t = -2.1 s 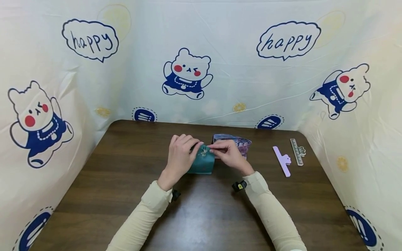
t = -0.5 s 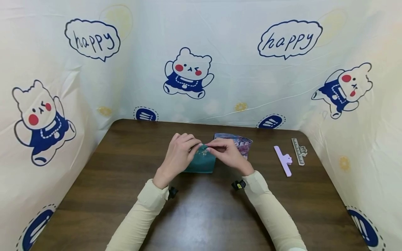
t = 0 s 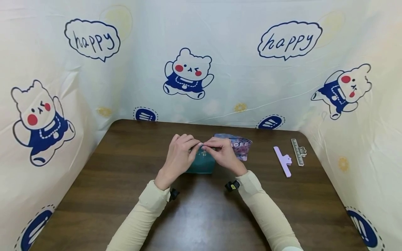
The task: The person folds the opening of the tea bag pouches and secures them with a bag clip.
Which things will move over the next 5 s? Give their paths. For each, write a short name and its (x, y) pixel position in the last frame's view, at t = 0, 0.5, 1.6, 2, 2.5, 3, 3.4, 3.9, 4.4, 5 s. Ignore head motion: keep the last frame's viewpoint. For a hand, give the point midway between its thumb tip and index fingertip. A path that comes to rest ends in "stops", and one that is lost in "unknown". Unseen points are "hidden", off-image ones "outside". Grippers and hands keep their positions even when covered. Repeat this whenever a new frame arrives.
right hand: (197, 147) (196, 147) (202, 150) (201, 150) (198, 149) (198, 149) (199, 148) (199, 149) (201, 151) (206, 150)

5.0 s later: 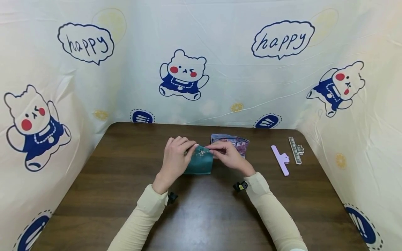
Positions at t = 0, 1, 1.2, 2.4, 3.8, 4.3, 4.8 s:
right hand: (202, 151) (201, 151) (196, 150) (194, 148) (204, 150) (245, 145) (270, 146)

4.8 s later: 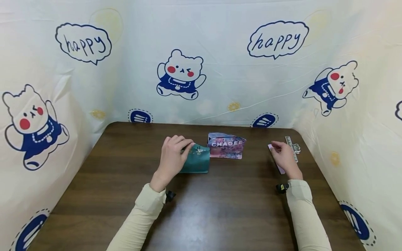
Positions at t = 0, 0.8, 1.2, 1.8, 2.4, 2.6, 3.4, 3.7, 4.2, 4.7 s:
purple bag clip: (276, 158) (276, 158) (275, 161) (265, 155) (246, 148) (239, 149) (220, 150) (217, 150) (214, 148) (212, 147)
right hand: (266, 145) (273, 156) (271, 156) (262, 157) (241, 148) (236, 148) (219, 150) (217, 148) (214, 147) (212, 145)

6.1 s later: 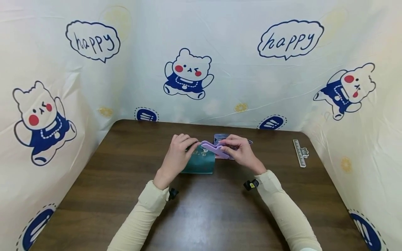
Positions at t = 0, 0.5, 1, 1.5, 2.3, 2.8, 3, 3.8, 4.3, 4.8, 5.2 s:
purple bag clip: (215, 149) (214, 148) (213, 149) (213, 148) (211, 146) (208, 145) (207, 145) (205, 143) stops
left hand: (194, 145) (193, 144) (192, 143) (191, 142) (188, 140) stops
right hand: (214, 147) (213, 146) (211, 145) (211, 145) (210, 142) (207, 142) (206, 141) (204, 140) (203, 140) stops

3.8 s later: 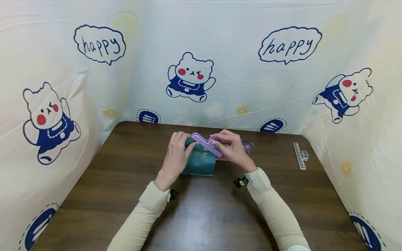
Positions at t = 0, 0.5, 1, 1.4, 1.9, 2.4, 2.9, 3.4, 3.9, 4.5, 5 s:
teal tea pouch: (199, 160) (198, 160) (198, 160) (198, 160) (198, 161) (197, 162) (196, 161) (193, 154) (192, 145) (193, 146) (199, 149)
purple bag clip: (207, 144) (207, 144) (206, 145) (205, 144) (205, 145) (198, 144) (196, 142) (193, 132) (193, 125) (194, 125) (206, 131)
left hand: (189, 141) (189, 142) (189, 142) (189, 142) (190, 143) (190, 146) (189, 143) (186, 134) (186, 126) (187, 127) (201, 130)
right hand: (206, 141) (205, 141) (205, 142) (203, 140) (202, 142) (193, 148) (191, 146) (188, 137) (187, 128) (188, 129) (202, 129)

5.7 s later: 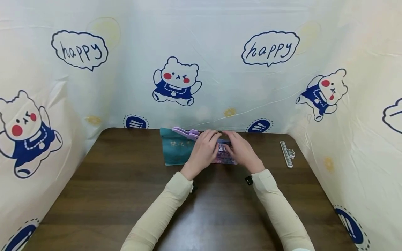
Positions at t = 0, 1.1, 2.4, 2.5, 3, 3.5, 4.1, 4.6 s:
pink and blue CHAGEE pouch: (223, 153) (228, 157) (204, 170) (204, 170) (205, 171) (207, 171) (211, 169) (211, 168)
left hand: (214, 139) (218, 149) (199, 159) (199, 159) (198, 159) (199, 160) stops
right hand: (218, 139) (227, 147) (208, 162) (209, 162) (211, 163) (210, 165) (207, 162) (205, 163)

